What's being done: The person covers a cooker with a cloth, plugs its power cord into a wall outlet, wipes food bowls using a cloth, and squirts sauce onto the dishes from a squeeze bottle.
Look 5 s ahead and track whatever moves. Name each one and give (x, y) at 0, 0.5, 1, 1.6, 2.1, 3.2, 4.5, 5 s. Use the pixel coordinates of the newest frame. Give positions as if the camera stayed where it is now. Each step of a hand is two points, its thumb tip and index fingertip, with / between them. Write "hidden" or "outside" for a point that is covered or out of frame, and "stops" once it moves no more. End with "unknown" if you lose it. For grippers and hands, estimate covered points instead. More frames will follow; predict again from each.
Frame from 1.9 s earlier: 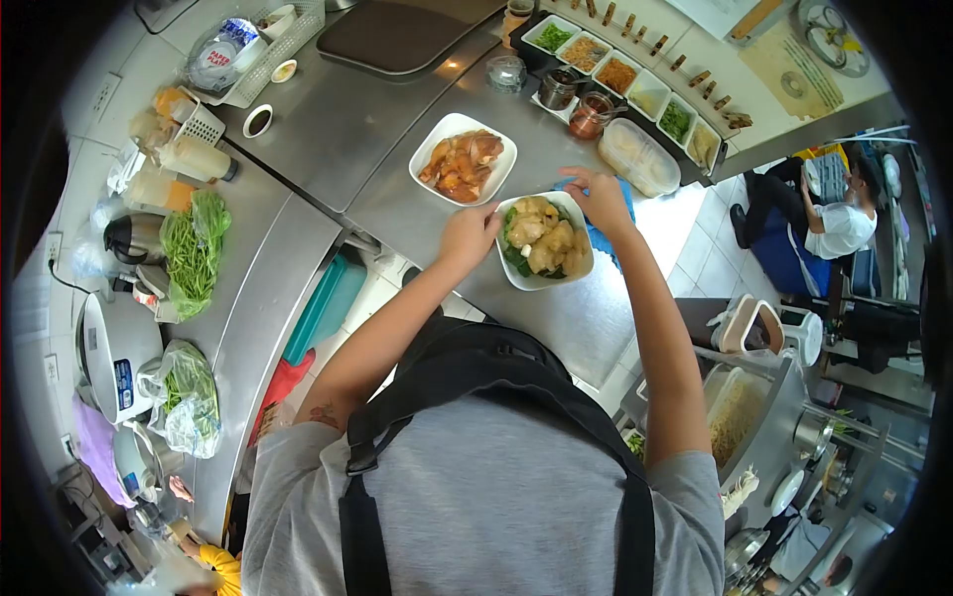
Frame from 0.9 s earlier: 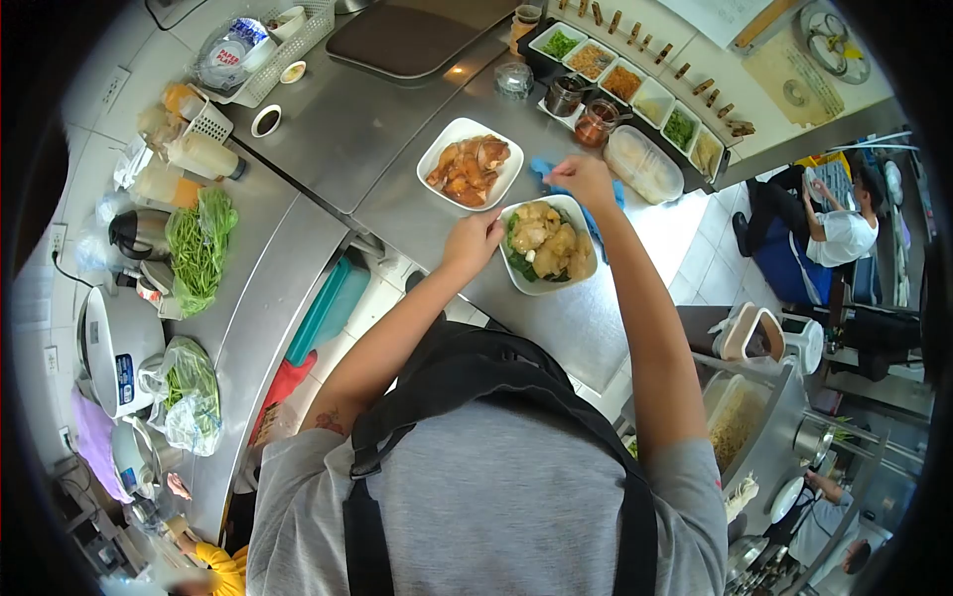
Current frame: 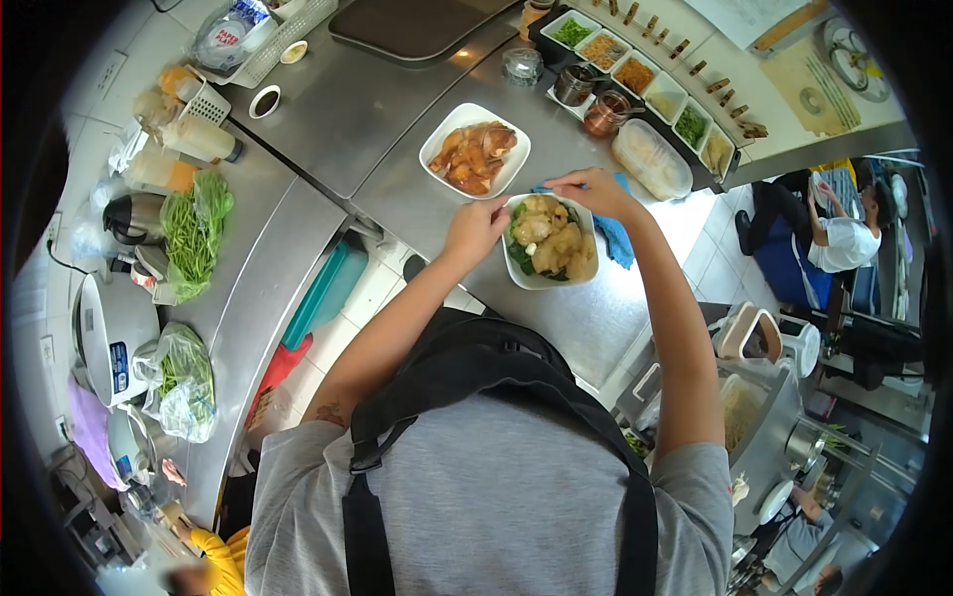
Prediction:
white bowl of pale chicken and greens: (549, 241) (549, 242) (550, 241) (551, 258) (547, 241) (550, 263) stops
blue cloth: (610, 231) (610, 232) (590, 214) (610, 225) (654, 288) (622, 276) (614, 258) (608, 264)
left hand: (505, 215)/(508, 200) (506, 212)/(507, 198) (506, 217)/(509, 197) (509, 237)/(510, 216) (657, 286)/(662, 274) (533, 214)/(535, 204) (512, 208)/(504, 203) (536, 202)/(536, 195)
right hand: (560, 195)/(550, 184) (564, 192)/(560, 182) (574, 205)/(580, 195) (612, 248)/(619, 234) (666, 288)/(674, 278) (621, 283)/(624, 272) (619, 253)/(622, 246) (572, 206)/(572, 203)

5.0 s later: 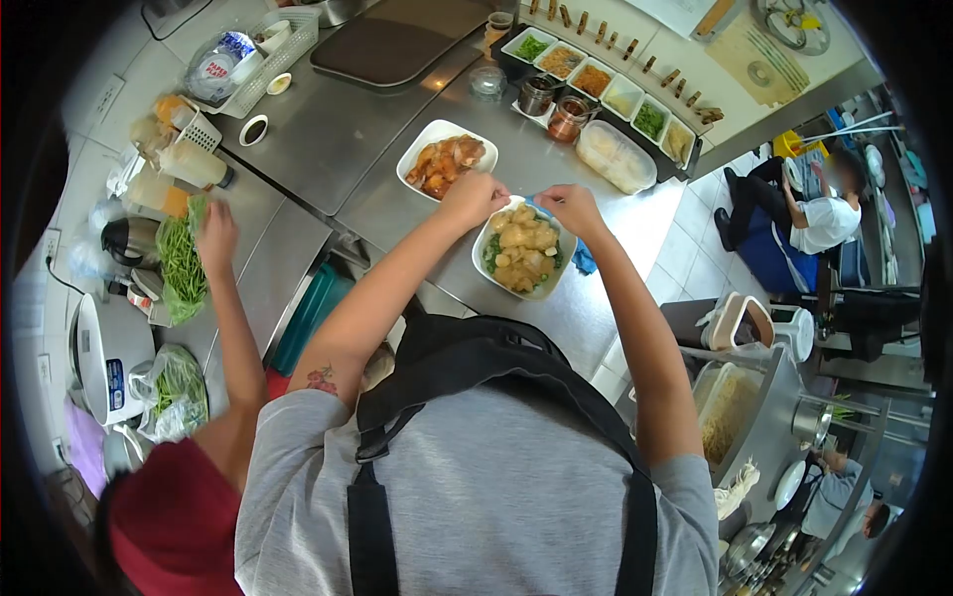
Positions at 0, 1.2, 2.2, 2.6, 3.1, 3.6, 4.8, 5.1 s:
white bowl of pale chicken and greens: (524, 249) (524, 238) (526, 244) (543, 235) (558, 224) (558, 223) (562, 237) (579, 243)
blue cloth: (581, 253) (590, 291) (533, 190) (589, 247) (558, 288) (598, 307) (585, 295) (603, 190)
left hand: (507, 201)/(506, 196) (478, 244)/(466, 247) (530, 197)/(517, 190) (510, 204)/(505, 202) (542, 259)/(536, 274) (576, 326)/(570, 306) (519, 237)/(510, 221) (526, 238)/(524, 229)
right hand: (541, 203)/(541, 200) (585, 315)/(594, 304) (529, 176)/(516, 174) (598, 247)/(590, 226) (589, 283)/(582, 263) (619, 299)/(617, 283) (617, 284)/(595, 260) (620, 228)/(593, 208)

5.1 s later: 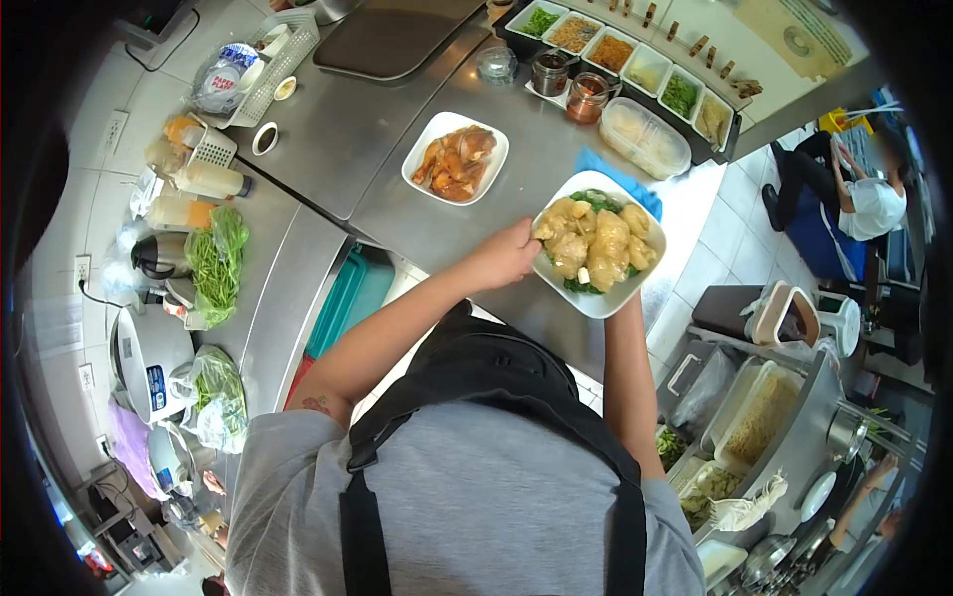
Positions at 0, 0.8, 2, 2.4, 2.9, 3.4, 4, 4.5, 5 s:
white bowl of pale chicken and greens: (597, 244) (529, 142) (542, 189) stops
blue cloth: (625, 182) (606, 199) (416, 239) (260, 312) (277, 273) (237, 319) (272, 277) (271, 264) (270, 263)
yellowish squeeze bottle of dark sauce: (211, 180) (211, 180) (211, 180) (211, 180) (211, 180) (238, 150) (495, 93) (569, 168) (648, 192)
left hand: (536, 242)/(537, 229) (468, 163)/(475, 156) (432, 283)/(426, 277) (259, 314)/(249, 310) (291, 299)/(268, 268) (248, 332)/(226, 321) (262, 259)/(263, 262) (278, 264)/(265, 257) (276, 265)/(264, 259)
right hand: (645, 226)/(615, 203) (547, 190)/(557, 170) (421, 226)/(409, 224) (293, 281)/(295, 280) (206, 201)/(210, 153) (223, 162)/(236, 121) (475, 122)/(498, 68) (575, 198)/(572, 142) (640, 192)/(620, 158)

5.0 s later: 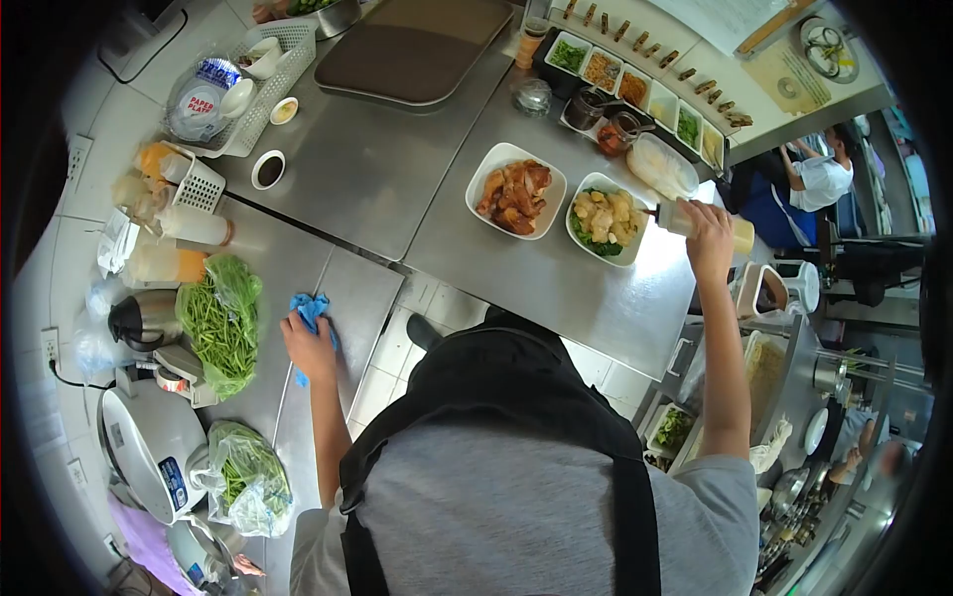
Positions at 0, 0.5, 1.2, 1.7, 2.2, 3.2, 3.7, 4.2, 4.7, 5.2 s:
blue cloth: (310, 317) (310, 328) (310, 342) (309, 342) (312, 349) (279, 384) (297, 355) (269, 307) (246, 313) (272, 305)
yellowish squeeze bottle of dark sauce: (703, 225) (684, 220) (606, 140) (595, 158) (552, 142) (220, 227) stops
large squeeze bottle of orange sauce: (168, 264) (168, 264) (168, 264) (168, 264) (168, 264) (165, 265) (149, 297) (220, 295) (227, 300) (235, 309)
left hand: (317, 319)/(299, 313) (320, 329)/(300, 326) (317, 341)/(299, 341) (316, 343)/(300, 343) (318, 347)/(298, 343) (148, 261)/(132, 258) (106, 297)/(107, 291) (219, 285)/(196, 298) (220, 291)/(200, 298) (224, 301)/(194, 294)
right hand: (698, 226)/(684, 200) (682, 235)/(686, 200) (597, 151)/(573, 137) (585, 169)/(559, 159) (569, 151)/(540, 125) (247, 295)/(238, 269) (305, 323)/(308, 317) (263, 295)/(261, 286) (245, 285)/(246, 290) (252, 261)/(253, 271)

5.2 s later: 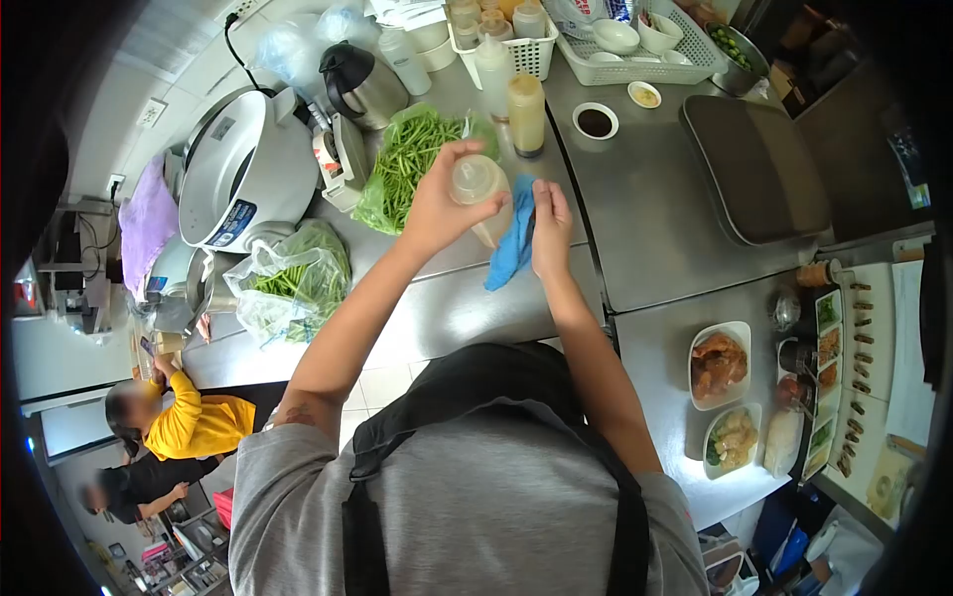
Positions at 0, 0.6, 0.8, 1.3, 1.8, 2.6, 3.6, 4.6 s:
blue cloth: (515, 235) (543, 256) (517, 259) (515, 287) (490, 212) (482, 213) (524, 242) (524, 242)
yellowish squeeze bottle of dark sauce: (526, 115) (526, 115) (526, 115) (526, 115) (526, 115) (526, 115) (526, 115) (497, 102)
large squeeze bottle of orange sauce: (482, 197) (468, 200) (470, 202) (471, 200) (457, 181) (449, 185) (396, 87) (436, 64)
left hand: (504, 195)/(478, 150) (477, 186)/(461, 155) (486, 190)/(474, 169) (486, 180)/(469, 167) (478, 170)/(462, 164) (451, 156)/(437, 152) (400, 84)/(358, 53) (477, 124)/(447, 78)
right hand: (540, 185)/(528, 190) (568, 233)/(568, 241) (537, 226)/(520, 208) (497, 283)/(509, 260) (504, 198)/(499, 189) (467, 231)/(489, 200) (524, 169)/(555, 120) (502, 103)/(508, 83)

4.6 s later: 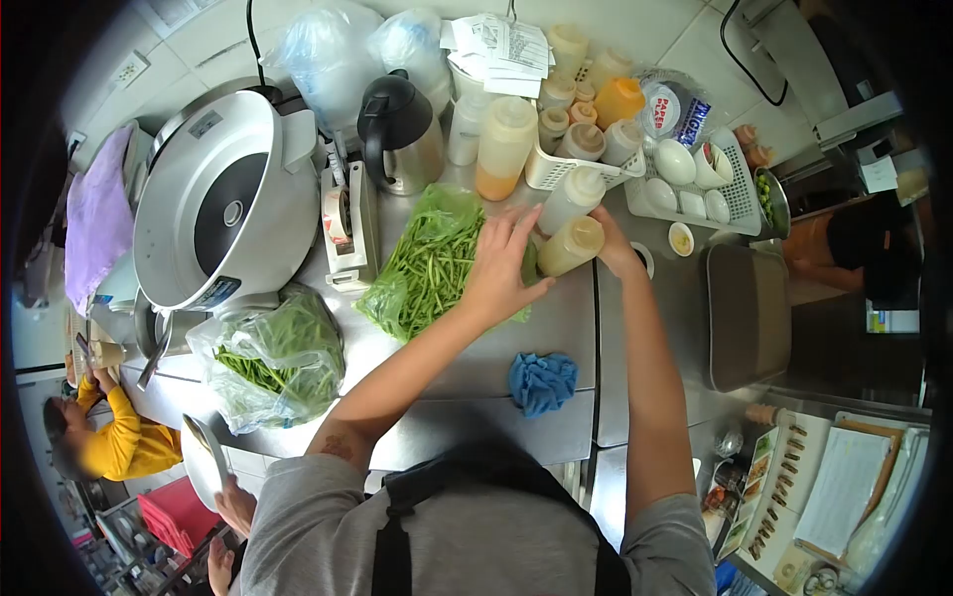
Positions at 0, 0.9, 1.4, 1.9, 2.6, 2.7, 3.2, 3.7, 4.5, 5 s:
blue cloth: (542, 381) (542, 381) (557, 381) (546, 379) (534, 380) (529, 380) (523, 405) (510, 403) (574, 469) (570, 547)
yellowish squeeze bottle of dark sauce: (570, 247) (564, 202) stops
clear whitish squeeze bottle: (570, 201) (765, 503) (705, 550) (696, 549) (699, 582) (690, 583) (719, 479) (566, 265) stops
left hand: (551, 280)/(540, 213) (577, 243)/(552, 190) (565, 406)/(562, 398) (558, 406)/(551, 401) (553, 403)/(541, 397) (551, 397)/(537, 391) (522, 443)/(523, 423) (519, 430)/(495, 421) (599, 469)/(593, 467) (574, 562)/(563, 556)
right hand: (564, 233)/(572, 203) (740, 519)/(778, 503) (711, 557)/(718, 542) (702, 555)/(710, 543) (703, 590)/(707, 580) (698, 592)/(703, 582) (690, 494)/(726, 472) (538, 294)/(587, 263) (589, 512)/(600, 501) (586, 558)/(583, 548)

